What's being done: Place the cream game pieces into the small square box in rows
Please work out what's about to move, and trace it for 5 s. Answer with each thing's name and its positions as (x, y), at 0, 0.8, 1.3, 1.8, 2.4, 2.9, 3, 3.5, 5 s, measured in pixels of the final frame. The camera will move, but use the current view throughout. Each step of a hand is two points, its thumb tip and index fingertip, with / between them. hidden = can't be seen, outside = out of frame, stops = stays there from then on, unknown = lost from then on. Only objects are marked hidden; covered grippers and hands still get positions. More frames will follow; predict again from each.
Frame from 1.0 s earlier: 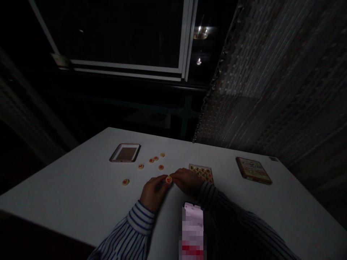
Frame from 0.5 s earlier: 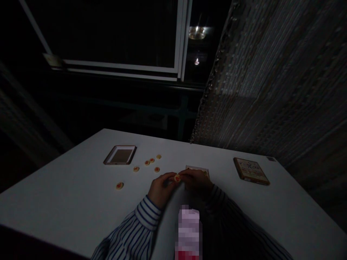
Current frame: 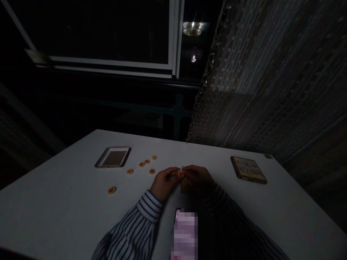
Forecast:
round cream game piece with red marking: (181, 173) (184, 172) (184, 172) (183, 172) (184, 173) (183, 173) (183, 173) (190, 168) hidden
right hand: (184, 173)/(182, 172) (187, 171)/(185, 170) (188, 172)/(185, 170) (187, 171)/(185, 171) (186, 173)/(184, 173) (184, 174)/(182, 175) (183, 174)/(183, 176) (191, 171)/(189, 168) (198, 176)/(198, 175)

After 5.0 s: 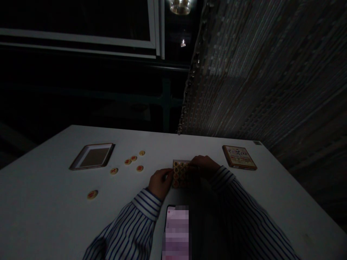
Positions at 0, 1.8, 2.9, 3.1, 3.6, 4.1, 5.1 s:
left hand: (172, 173)/(173, 170) (172, 174)/(173, 171) (175, 189)/(172, 175) (173, 189)/(173, 175) (171, 187)/(173, 175) (175, 184)/(174, 174) (189, 172)/(194, 166)

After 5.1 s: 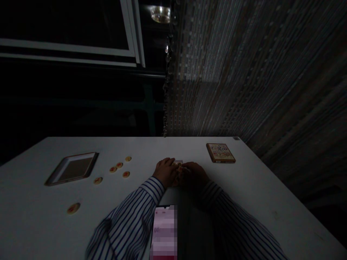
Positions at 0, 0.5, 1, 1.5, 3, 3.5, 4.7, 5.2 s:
left hand: (175, 172)/(180, 166) (175, 171)/(179, 165) (176, 179)/(180, 172) (178, 180)/(182, 174) (172, 172)/(174, 168) (166, 173)/(169, 167) (111, 209)/(118, 197) (80, 215)/(83, 202)
right hand: (184, 169)/(182, 166) (184, 170)/(182, 167) (184, 176)/(183, 170) (183, 178)/(183, 170) (184, 173)/(181, 170) (187, 171)/(185, 166) (148, 174)/(146, 169) (113, 187)/(112, 182)

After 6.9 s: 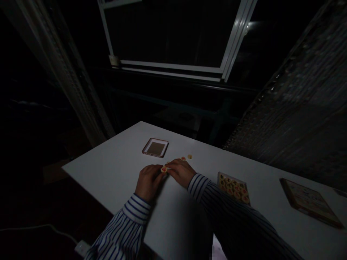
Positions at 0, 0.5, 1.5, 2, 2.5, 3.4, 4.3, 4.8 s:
round cream game piece with red marking: (164, 169) (191, 170) (231, 180) (234, 182) (233, 183) (233, 184) (231, 184) (230, 182)
left hand: (165, 173)/(165, 168) (192, 175)/(192, 168) (234, 184)/(233, 177) (235, 186)/(234, 180) (234, 188)/(232, 179) (232, 184)/(231, 182) (231, 183)/(228, 181) (231, 183)/(228, 181)
right hand: (168, 171)/(163, 167) (198, 173)/(190, 167) (239, 184)/(230, 177) (243, 187)/(236, 181) (242, 185)/(237, 182) (240, 186)/(233, 183) stops

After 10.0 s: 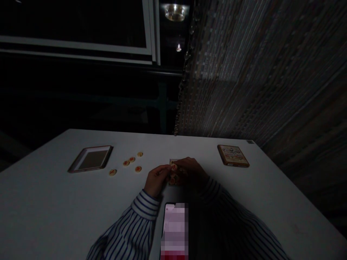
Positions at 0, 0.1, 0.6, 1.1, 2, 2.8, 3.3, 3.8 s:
round cream game piece with red marking: (174, 167) (174, 165) (179, 160) (179, 164) (180, 166) (180, 166) hidden hidden
left hand: (171, 168)/(173, 167) (170, 167)/(172, 166) (165, 167)/(166, 166) stops
right hand: (174, 172)/(172, 169) (175, 170)/(173, 165) (181, 164)/(178, 157) (180, 167)/(179, 162) (181, 168)/(179, 165) (181, 169)/(180, 167) (184, 163)/(183, 163) (188, 162)/(187, 162)

